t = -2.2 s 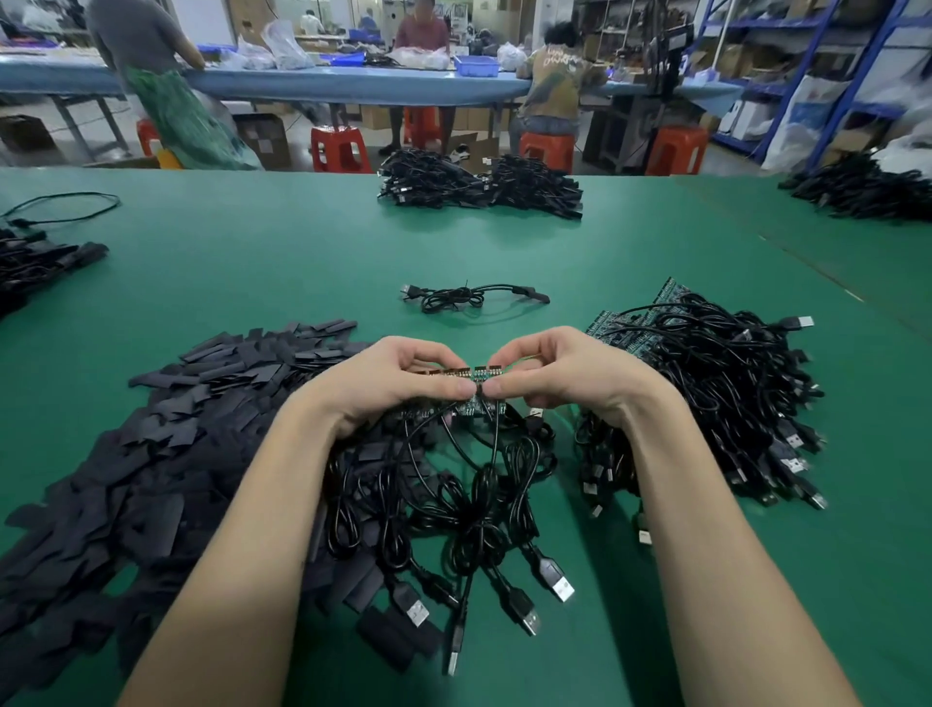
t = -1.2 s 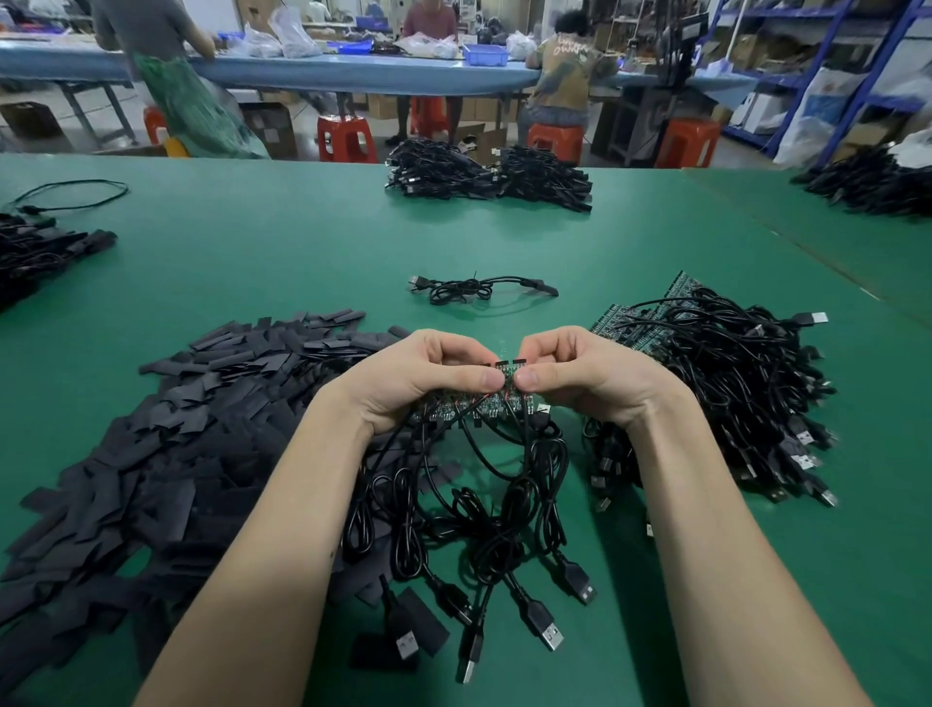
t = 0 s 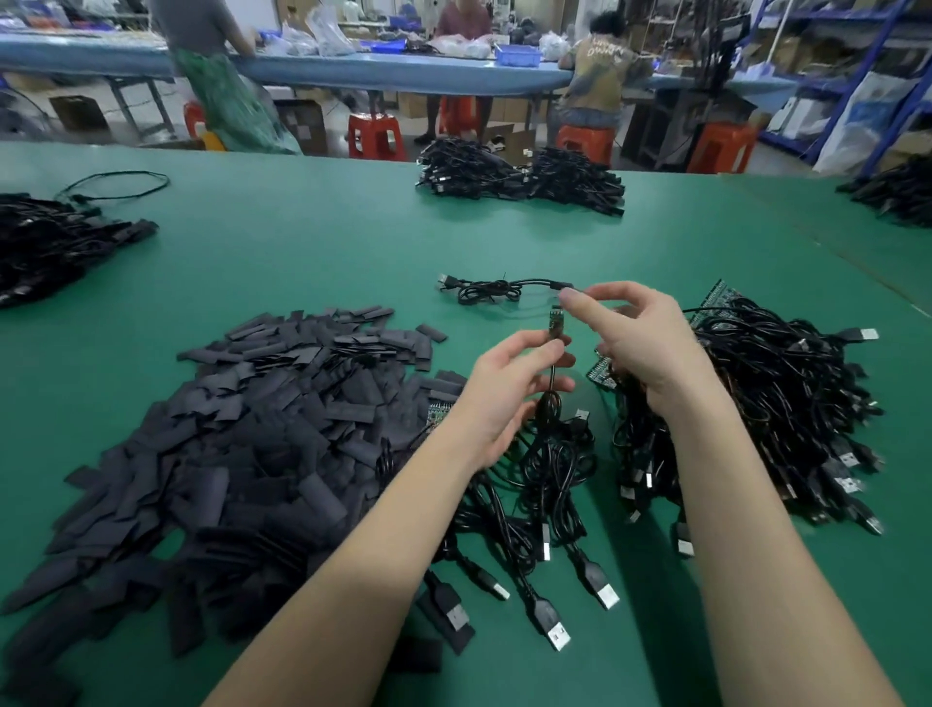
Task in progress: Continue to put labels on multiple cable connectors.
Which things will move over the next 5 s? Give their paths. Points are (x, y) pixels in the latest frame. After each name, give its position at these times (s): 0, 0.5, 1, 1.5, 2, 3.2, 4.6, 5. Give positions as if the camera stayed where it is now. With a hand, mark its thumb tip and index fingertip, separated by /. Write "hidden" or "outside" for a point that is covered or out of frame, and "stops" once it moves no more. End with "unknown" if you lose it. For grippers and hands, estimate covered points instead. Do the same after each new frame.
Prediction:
coiled black USB cable: (549, 437) (543, 446) (537, 455) (525, 435) (519, 436) (516, 433) (524, 429) (530, 421)
flat black sleeve label: hidden hidden hidden (600, 308) (610, 304) (595, 331) (588, 330) (571, 320)
right hand: (563, 286)/(576, 295) (448, 361)/(443, 347) (499, 318)/(504, 327) (584, 314)/(591, 299) (598, 316)/(599, 300) (591, 347)/(586, 330) (578, 341)/(572, 336) (568, 323)/(567, 297)

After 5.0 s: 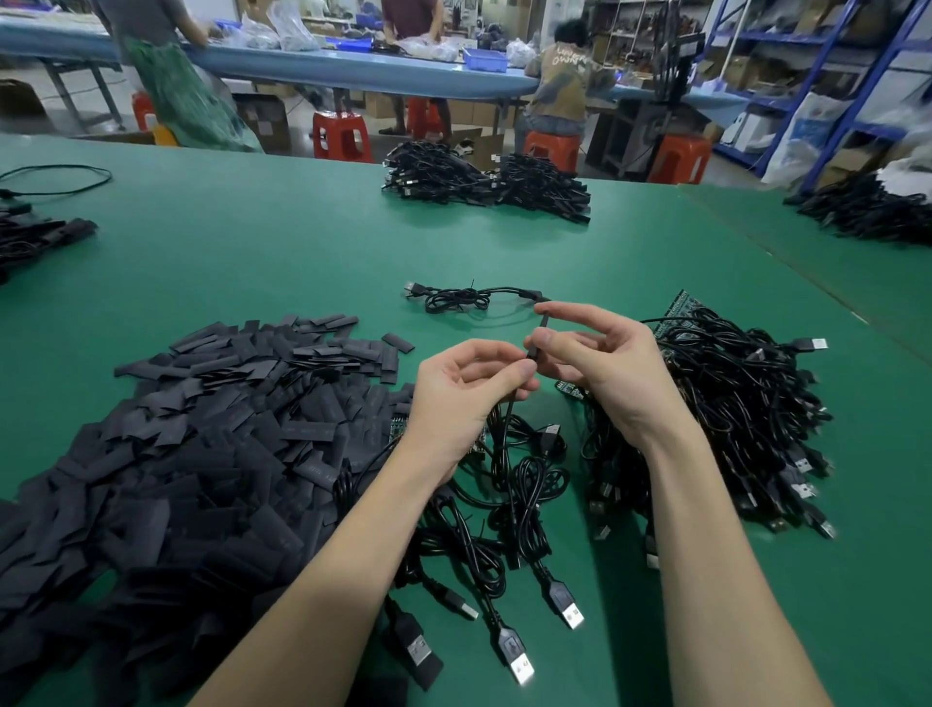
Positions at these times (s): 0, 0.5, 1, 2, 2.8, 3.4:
circuit board strip with attached black cables: (469, 518) (469, 518) (469, 518) (469, 518) (446, 518) (435, 509)
coiled black USB cable: (498, 437) (495, 440) (518, 404) (476, 308) (451, 315) (451, 315)
flat black sleeve label: (539, 334) (529, 335) (574, 297) (534, 319) stops
left hand: (529, 370)/(521, 361) (526, 371)/(518, 364) (551, 374)/(531, 337) (463, 304)/(460, 281) (470, 344)/(467, 357) (483, 393)/(481, 381)
right hand: (536, 337)/(535, 310) (527, 339)/(525, 313) (570, 299)/(576, 272) (591, 300)/(594, 294) (466, 425)/(476, 421) (492, 392)/(495, 383)

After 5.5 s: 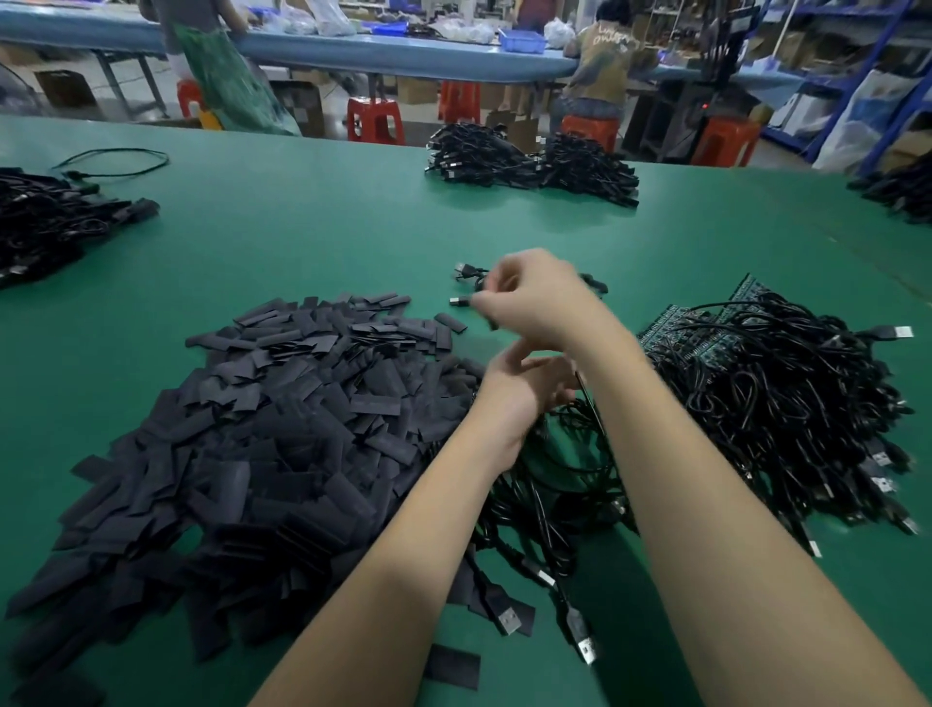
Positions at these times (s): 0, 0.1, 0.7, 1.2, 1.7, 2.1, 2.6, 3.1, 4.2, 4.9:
coiled black USB cable: (590, 437) (604, 438) (591, 422) (589, 418) (597, 426) (591, 415) (589, 417) (591, 417) (608, 361) (529, 288)
flat black sleeve label: (491, 318) (554, 296) (611, 287) (613, 288) (605, 320) (624, 307) (611, 315) (599, 320) (643, 275) (596, 300)
left hand: (570, 363)/(570, 349) (573, 359)/(571, 348) (565, 342)/(577, 333) (569, 339)/(582, 331) (585, 349)/(565, 344) (601, 357)/(595, 337) (593, 359)/(591, 346) (592, 356)/(573, 344) (628, 357)/(602, 352) (505, 291)/(504, 273)
right hand: (482, 302)/(488, 309) (541, 278)/(555, 286) (597, 299)/(602, 285) (598, 299)/(607, 284) (597, 325)/(587, 310) (613, 304)/(612, 309) (601, 317)/(593, 320) (588, 317)/(589, 289) (635, 271)/(640, 258) (653, 267)/(649, 269)

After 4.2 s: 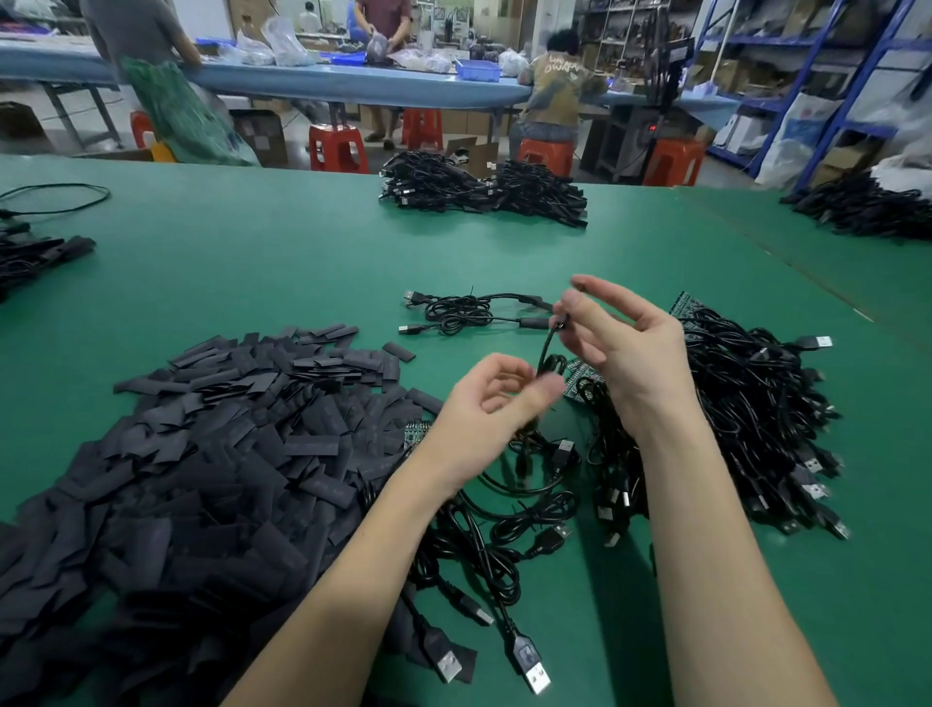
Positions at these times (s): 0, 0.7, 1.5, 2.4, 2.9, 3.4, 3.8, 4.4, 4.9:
circuit board strip with attached black cables: (478, 536) (478, 536) (450, 518) (449, 499) (450, 499) (453, 498) (454, 497) (481, 523) (481, 523)
coiled black USB cable: (539, 391) (471, 315) stops
coiled black USB cable: hidden hidden hidden (488, 551) (490, 555) (492, 558) (504, 570) (499, 515) (508, 522)
flat black sleeve label: (568, 303) (536, 325) stops
left hand: (559, 385)/(540, 378) (453, 318)/(451, 300) (474, 362)/(467, 374) (495, 387)/(486, 372) (486, 382)/(487, 368) (484, 387)/(489, 372) (501, 396)/(490, 374) (512, 351)/(514, 348) (527, 405)/(530, 406)
right hand: (564, 298)/(570, 285) (583, 293)/(580, 295) (463, 421)/(472, 423) (494, 376)/(480, 378) (495, 370)/(496, 375) (493, 372)/(498, 376) (494, 370)/(488, 372) (514, 331)/(522, 331) (455, 341)/(455, 349)

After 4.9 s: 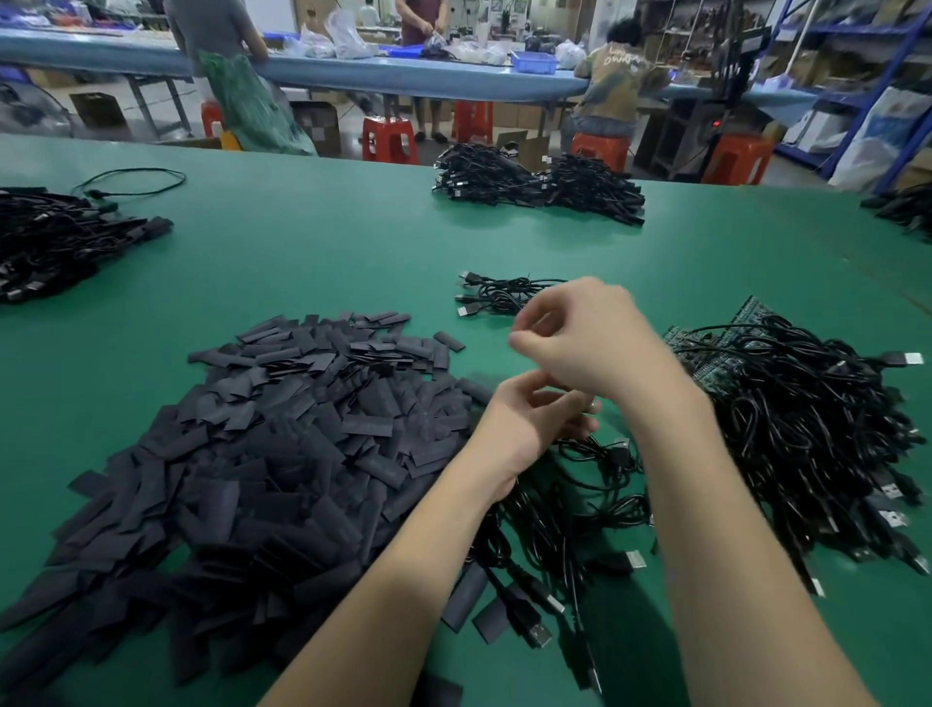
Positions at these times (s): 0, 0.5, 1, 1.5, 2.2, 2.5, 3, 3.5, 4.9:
flat black sleeve label: (476, 391) (478, 388) (618, 284) (627, 307) (627, 321) (643, 344) (648, 345) (621, 344) (609, 348)
left hand: (579, 402)/(584, 403) (549, 404)/(567, 392) (572, 382)/(570, 383) (572, 368)/(587, 366) (578, 376)/(588, 373) (588, 392)/(601, 388) (590, 393)/(604, 389) (586, 377)/(589, 373) (585, 378)/(574, 370)
right hand: (513, 332)/(512, 340) (478, 387)/(494, 356) (589, 301)/(606, 291) (611, 313)/(607, 300) (610, 327)/(604, 316) (634, 360)/(615, 346) (637, 359)/(620, 352) (601, 357)/(595, 350) (584, 350)/(587, 357)

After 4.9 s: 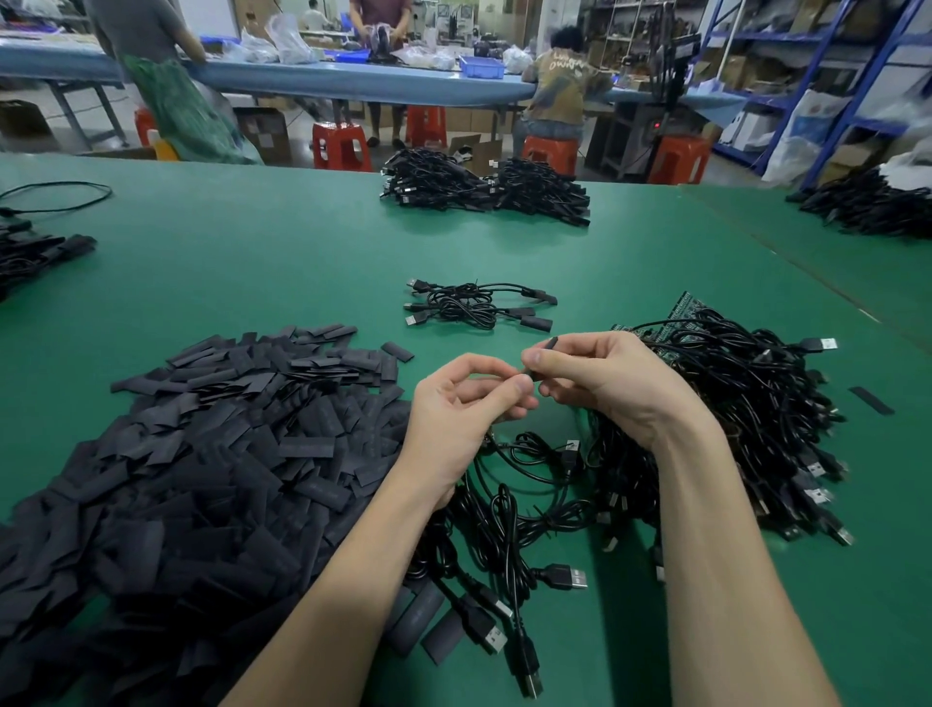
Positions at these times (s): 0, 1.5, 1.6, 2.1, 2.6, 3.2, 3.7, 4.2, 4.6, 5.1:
coiled black USB cable: (504, 525) (501, 518) (501, 520) (508, 513) (521, 434) (511, 480) (491, 447) (466, 401) (446, 340) (484, 285)
flat black sleeve label: (543, 354) (503, 343) (504, 345) (518, 340) (604, 298) (557, 331) (592, 336) (586, 338) (582, 331) (563, 304)
left hand: (526, 384)/(514, 377) (497, 371)/(491, 367) (500, 373)/(493, 370) (517, 376)/(504, 365) (538, 386)/(522, 366) (514, 478)/(479, 455) (483, 470)/(493, 435) (496, 453)/(486, 409) (456, 369)/(456, 345) (467, 292)/(476, 274)
right hand: (521, 358)/(525, 364) (500, 339)/(505, 324) (501, 341)/(506, 328) (515, 326)/(518, 315) (614, 282)/(617, 279) (534, 342)/(547, 320) (572, 339)/(583, 321) (565, 334)/(576, 320) (590, 331)/(593, 313) (611, 308)/(624, 294)

